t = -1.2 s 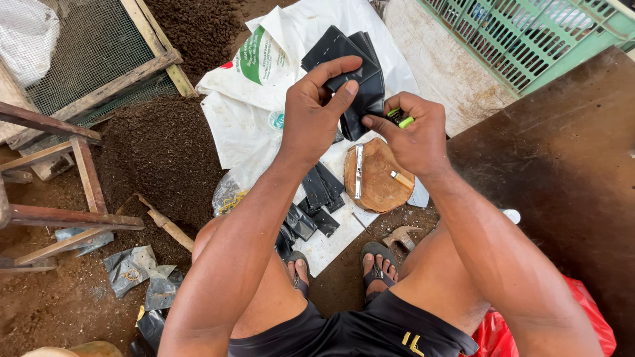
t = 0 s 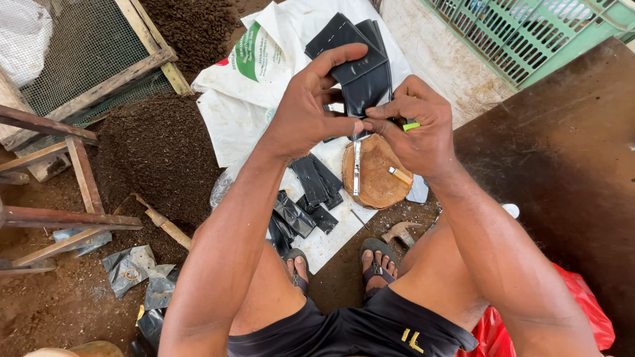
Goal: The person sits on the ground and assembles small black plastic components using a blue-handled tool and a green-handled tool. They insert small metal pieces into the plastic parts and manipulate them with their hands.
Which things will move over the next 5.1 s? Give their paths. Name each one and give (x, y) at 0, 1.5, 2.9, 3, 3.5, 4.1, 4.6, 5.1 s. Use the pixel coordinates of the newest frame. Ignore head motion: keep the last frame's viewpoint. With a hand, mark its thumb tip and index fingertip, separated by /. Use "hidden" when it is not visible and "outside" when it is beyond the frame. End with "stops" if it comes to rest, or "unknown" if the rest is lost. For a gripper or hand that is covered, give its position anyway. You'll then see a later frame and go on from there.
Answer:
stack of black plastic bags: (357, 71) (361, 79) (364, 82) (363, 83) (364, 89) stops
small green stapler: (408, 124) (399, 132) (406, 135) (403, 136) (397, 133) (405, 128) (397, 137) (401, 133)
left hand: (364, 132)/(364, 54) (348, 144)/(373, 65) (343, 139)/(374, 65) (342, 142)/(372, 67) (347, 150)/(379, 72) (364, 113)/(371, 67) (345, 141)/(378, 70) (353, 144)/(379, 72)
right hand: (363, 124)/(371, 113) (353, 152)/(366, 121) (375, 132)/(367, 116) (361, 148)/(368, 117) (361, 132)/(371, 125) (368, 128)/(376, 98) (356, 148)/(366, 122) (366, 127)/(374, 124)

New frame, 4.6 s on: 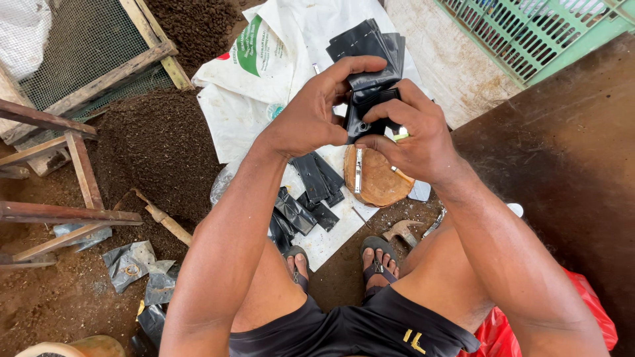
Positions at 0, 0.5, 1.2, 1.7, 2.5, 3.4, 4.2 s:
small green stapler: (401, 133) (405, 129) (407, 134) (407, 130) (413, 127) (420, 121) (407, 129)
left hand: (348, 137)/(382, 64) (356, 140)/(383, 67) (352, 126)/(379, 60) (349, 133)/(386, 64) (367, 124)/(379, 66) (355, 140)/(381, 74) (353, 120)/(380, 60)
right hand: (359, 144)/(369, 117) (369, 123)/(377, 120) (377, 128)/(369, 114) (365, 136)/(372, 123) (379, 114)/(389, 79) (384, 110)/(388, 111) (360, 143)/(367, 121)

